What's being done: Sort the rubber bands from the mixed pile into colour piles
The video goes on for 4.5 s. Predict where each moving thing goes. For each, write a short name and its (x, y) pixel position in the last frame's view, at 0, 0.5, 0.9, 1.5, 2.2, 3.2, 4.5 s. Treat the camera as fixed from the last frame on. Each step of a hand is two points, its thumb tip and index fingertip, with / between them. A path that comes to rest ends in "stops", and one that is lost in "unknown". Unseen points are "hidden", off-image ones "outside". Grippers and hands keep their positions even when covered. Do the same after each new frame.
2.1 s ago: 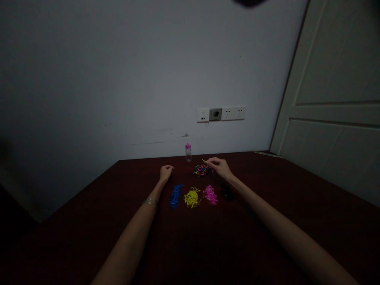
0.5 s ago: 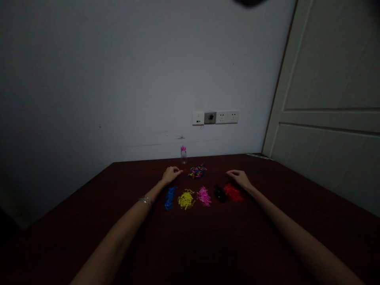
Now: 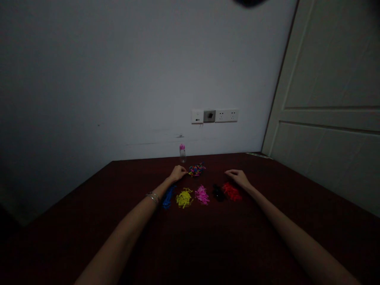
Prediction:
pink rubber band: hidden (188, 169) (197, 178) (198, 188) hidden hidden hidden
left hand: (187, 173)/(188, 174) (187, 170)/(188, 170) (196, 177)/(196, 178) (199, 188)/(198, 189) (194, 179)/(192, 182) (167, 165)/(169, 168) (167, 167)/(169, 169)
right hand: (226, 173)/(225, 174) (226, 173)/(225, 174) (227, 173)/(225, 174) (227, 173)/(226, 174) (227, 174)/(226, 174) (218, 173)/(215, 168) (210, 166)/(210, 158)

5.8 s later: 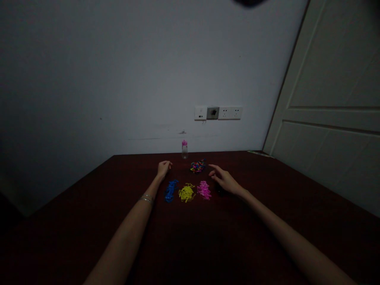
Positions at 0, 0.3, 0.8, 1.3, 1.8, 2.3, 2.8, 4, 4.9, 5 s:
black rubber band: hidden hidden hidden hidden (190, 169) (195, 170) (215, 182) hidden hidden hidden
left hand: (169, 163)/(172, 165) (170, 163)/(172, 165) (172, 164)/(174, 166) (185, 169)/(185, 169) (188, 170)/(190, 171) (193, 170)/(194, 171) (211, 181)/(215, 183) (161, 162)/(163, 167) (163, 165)/(164, 170) (164, 165)/(164, 171)
right hand: (213, 177)/(209, 166) (228, 169)/(225, 162) (236, 172)/(234, 167) (236, 174)/(232, 170) (234, 174)/(231, 171) (233, 174)/(230, 172) (232, 173)/(229, 172) (233, 174)/(228, 169) (206, 169)/(205, 165) (205, 169)/(204, 165)

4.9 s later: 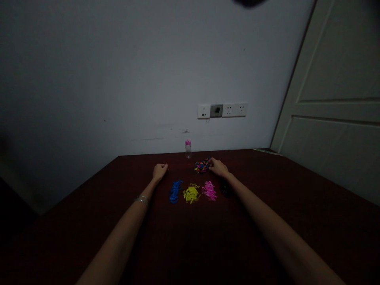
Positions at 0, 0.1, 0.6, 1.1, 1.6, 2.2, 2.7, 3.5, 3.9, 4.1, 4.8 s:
blue rubber band: hidden hidden (207, 162) (214, 160) (208, 162) (178, 181) hidden hidden hidden hidden hidden
left hand: (167, 165)/(168, 170) (167, 165)/(168, 171) (168, 166)/(168, 171) (167, 166)/(168, 171) (167, 166)/(168, 171) (168, 166)/(169, 171) (167, 165)/(168, 169) (193, 170)/(193, 170) (193, 170)/(194, 170) stops
right hand: (210, 168)/(209, 164) (210, 168)/(208, 164) (211, 165)/(208, 162) (215, 160)/(217, 155) (209, 163)/(210, 157) (181, 184)/(177, 177) (234, 165)/(232, 163) (240, 167)/(238, 166) stops

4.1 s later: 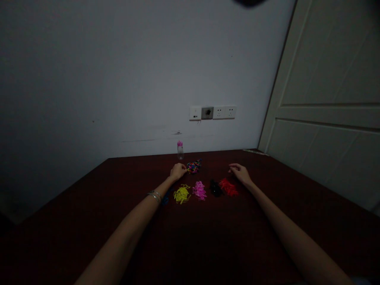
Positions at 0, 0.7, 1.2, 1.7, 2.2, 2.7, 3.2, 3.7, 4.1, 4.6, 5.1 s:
yellow rubber band: (188, 170) (187, 168) (185, 173) (181, 184) hidden hidden hidden hidden hidden hidden hidden
left hand: (186, 171)/(187, 170) (185, 169)/(186, 169) (182, 173)/(184, 174) (180, 182)/(180, 182) (159, 164)/(161, 169) (155, 164)/(157, 168) (156, 165)/(159, 169) (158, 167)/(160, 170) stops
right hand: (231, 167)/(229, 166) (231, 168)/(230, 166) (231, 168)/(230, 167) (231, 168)/(229, 167) (231, 168)/(229, 167) (231, 169)/(229, 167) (229, 170)/(226, 169) (210, 165)/(207, 164) (206, 164)/(201, 160) stops

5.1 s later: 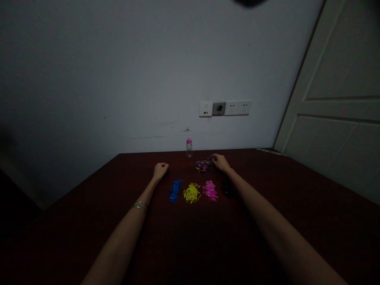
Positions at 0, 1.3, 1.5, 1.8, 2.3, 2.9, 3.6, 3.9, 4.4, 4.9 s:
blue rubber band: (211, 160) (214, 160) (215, 161) (204, 165) (179, 179) hidden hidden hidden hidden hidden
left hand: (167, 165)/(169, 169) (167, 166)/(169, 169) (167, 166)/(169, 169) (168, 165)/(169, 169) (168, 165)/(169, 169) (167, 165)/(169, 168) (167, 165)/(169, 168) (170, 162)/(171, 165) (197, 170)/(196, 170) (198, 170)/(197, 171)
right hand: (214, 161)/(211, 157) (216, 158)/(216, 153) (217, 160)/(216, 155) (206, 169)/(204, 162) (184, 180)/(178, 173) (220, 166)/(217, 161) (244, 169)/(241, 165) (243, 170)/(240, 167) stops

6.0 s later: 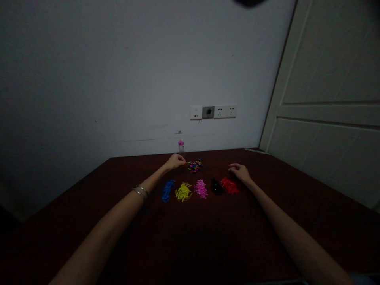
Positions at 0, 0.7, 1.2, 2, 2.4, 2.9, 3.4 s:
yellow rubber band: (187, 163) (183, 182) hidden hidden hidden hidden hidden
left hand: (185, 164)/(185, 165) (182, 182)/(182, 182) (167, 161)/(167, 169) (159, 162)/(162, 169) (159, 163)/(161, 169) stops
right hand: (230, 170)/(229, 167) (231, 170)/(229, 167) (231, 169)/(229, 167) (230, 169)/(228, 167) (231, 169)/(229, 166) (209, 166)/(207, 164) (194, 172)/(195, 173)

